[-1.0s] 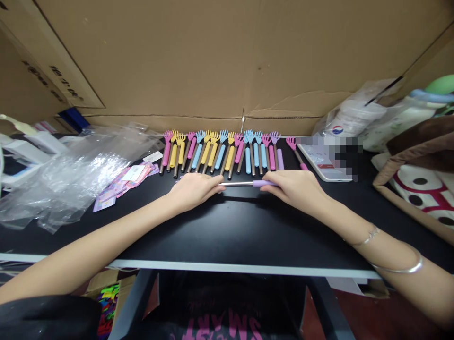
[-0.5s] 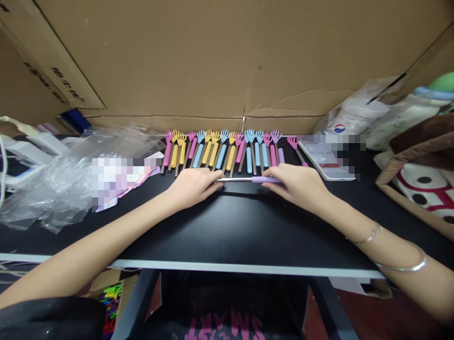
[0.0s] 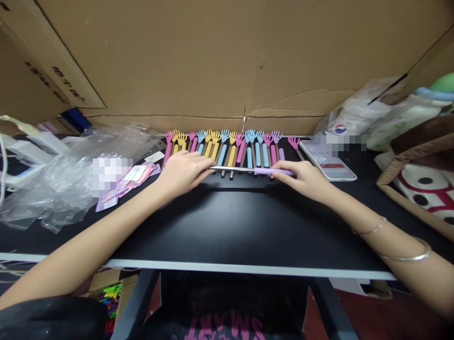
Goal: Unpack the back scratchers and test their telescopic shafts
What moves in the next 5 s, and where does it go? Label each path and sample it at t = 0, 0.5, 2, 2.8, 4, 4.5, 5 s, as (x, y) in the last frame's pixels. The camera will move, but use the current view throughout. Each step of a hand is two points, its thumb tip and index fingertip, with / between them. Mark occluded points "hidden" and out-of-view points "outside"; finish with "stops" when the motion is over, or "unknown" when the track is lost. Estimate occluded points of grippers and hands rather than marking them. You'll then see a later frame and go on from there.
purple telescopic back scratcher: (243, 170) (240, 174) (240, 179) (239, 181) (240, 186) (240, 173) (239, 177)
left hand: (213, 169)/(209, 168) (217, 173)/(214, 169) (220, 179)/(219, 175) (223, 183)/(221, 179) (226, 185)/(224, 179) (219, 175)/(216, 171) (219, 176)/(218, 171)
right hand: (271, 174)/(271, 177) (269, 175)/(269, 188) (266, 181)/(265, 187) (263, 187)/(266, 188) (261, 187)/(266, 200) (270, 176)/(269, 176) (269, 176)/(276, 188)

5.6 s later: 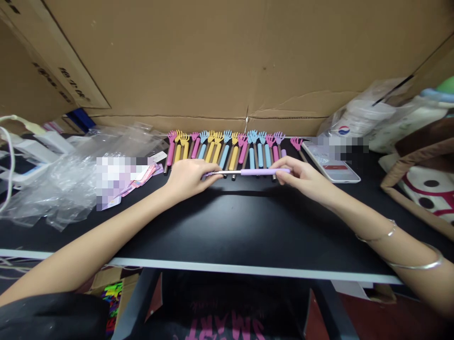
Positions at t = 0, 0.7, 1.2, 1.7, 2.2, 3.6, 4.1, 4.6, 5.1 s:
purple telescopic back scratcher: (241, 172) (240, 178) (240, 174) (239, 180) (239, 181) (239, 185) (239, 182) (242, 183) (243, 189)
left hand: (220, 174)/(218, 171) (224, 179)/(221, 175) (223, 177)/(222, 173) (225, 180)/(220, 176) (227, 182)/(223, 181) (228, 187)/(225, 183) (227, 183)/(223, 180) (231, 186)/(229, 180) (230, 191)/(229, 186)
right hand: (274, 172)/(272, 172) (274, 173)/(274, 183) (272, 173)/(272, 171) (269, 178)/(270, 187) (270, 175)/(272, 180) (268, 180)/(270, 191) (267, 186)/(264, 186) (283, 162)/(276, 158) (315, 140)/(311, 140)

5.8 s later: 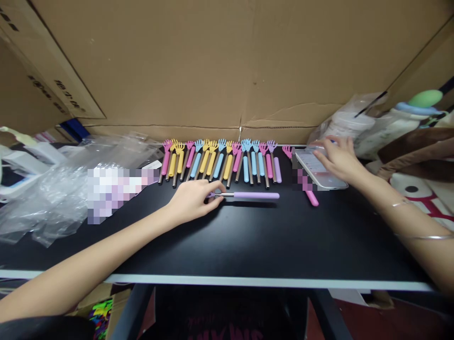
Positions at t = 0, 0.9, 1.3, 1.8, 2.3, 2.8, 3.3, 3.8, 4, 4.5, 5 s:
purple telescopic back scratcher: (236, 195) (236, 195) (236, 195) (236, 195) (234, 195) (237, 196) (241, 195) (241, 204) (242, 201) (244, 174) (241, 160)
left hand: (221, 198)/(222, 194) (220, 200)/(224, 193) (211, 204)/(219, 190) (210, 204)/(217, 189) (210, 202)/(216, 191) (213, 198)/(216, 193) (219, 198)/(218, 194) (227, 206)/(225, 201) (227, 200)/(225, 199) (203, 174)/(193, 173) (135, 159)/(129, 160)
right hand: (314, 152)/(311, 146) (341, 172)/(338, 166) (333, 177)/(332, 167) (332, 174)/(331, 166) (273, 192)/(265, 188) (262, 198)/(260, 196) (266, 196)/(263, 193) (252, 206)/(245, 200) (252, 203)/(247, 200) (288, 178)/(290, 177) (350, 165)/(346, 161)

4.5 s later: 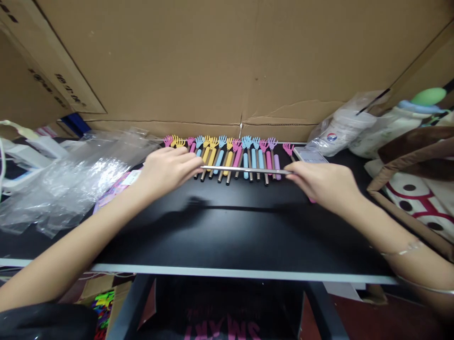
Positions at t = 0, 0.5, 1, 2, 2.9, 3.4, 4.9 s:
purple telescopic back scratcher: (243, 170) (241, 156) (241, 166) (242, 183) (239, 168) (239, 193) (243, 168)
left hand: (203, 169)/(194, 168) (137, 154)/(130, 155) (141, 162)/(142, 164) (204, 183)/(194, 184) (143, 164)/(141, 167) (226, 191)/(214, 193) (138, 165)/(133, 162)
right hand: (288, 174)/(289, 174) (349, 163)/(347, 159) (340, 174)/(336, 170) (279, 185)/(282, 187) (327, 173)/(328, 172) (251, 194)/(258, 196) (343, 177)/(345, 174)

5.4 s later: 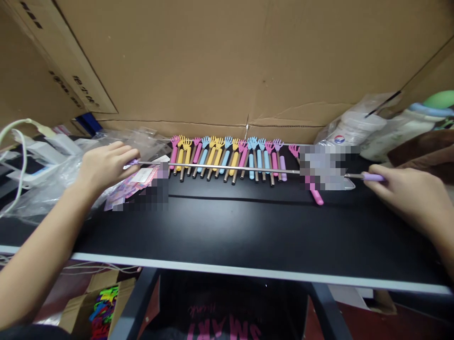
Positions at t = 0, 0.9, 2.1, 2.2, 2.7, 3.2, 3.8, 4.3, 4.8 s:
purple telescopic back scratcher: (250, 170) (250, 196) (250, 168) (250, 169) (248, 181) (248, 184) (253, 168) (251, 176) (252, 185)
left hand: (140, 160)/(133, 162) (225, 188)/(227, 193) (145, 159)/(147, 163) (147, 161)/(150, 163) (211, 174)/(210, 178) (214, 178)/(212, 181) (139, 159)/(141, 164) (197, 172)/(199, 174) (228, 180)/(225, 182)
right hand: (364, 181)/(370, 180) (267, 199)/(271, 199) (355, 175)/(363, 178) (351, 175)/(358, 177) (278, 185)/(279, 183) (283, 184)/(289, 185) (360, 178)/(369, 176) (298, 178)/(306, 179) (272, 183)/(280, 183)

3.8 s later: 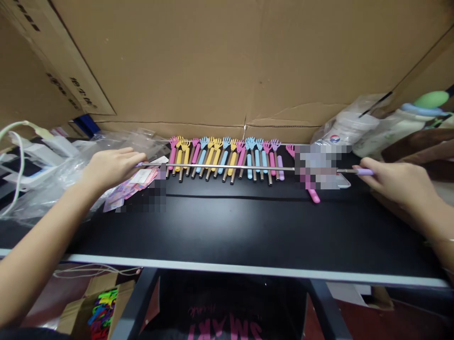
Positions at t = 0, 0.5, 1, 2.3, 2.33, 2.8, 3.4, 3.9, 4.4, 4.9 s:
purple telescopic back scratcher: (251, 168) (249, 176) (250, 185) (250, 184) (250, 185) (249, 179) (254, 171) (254, 188) (249, 175) (248, 164)
left hand: (138, 160)/(140, 165) (196, 172)/(197, 174) (226, 180)/(223, 182) (218, 179)/(220, 181) (219, 180)/(221, 183) (213, 175)/(211, 176) (153, 168)/(156, 168) (239, 188)/(237, 189) (185, 173)/(183, 174) (150, 158)/(146, 163)
right hand: (355, 177)/(364, 174) (295, 177)/(303, 178) (270, 182)/(277, 183) (272, 183)/(276, 181) (270, 183)/(274, 182) (282, 180)/(288, 180) (349, 173)/(354, 177) (262, 188)/(259, 185) (307, 178)/(310, 177) (343, 174)/(349, 173)

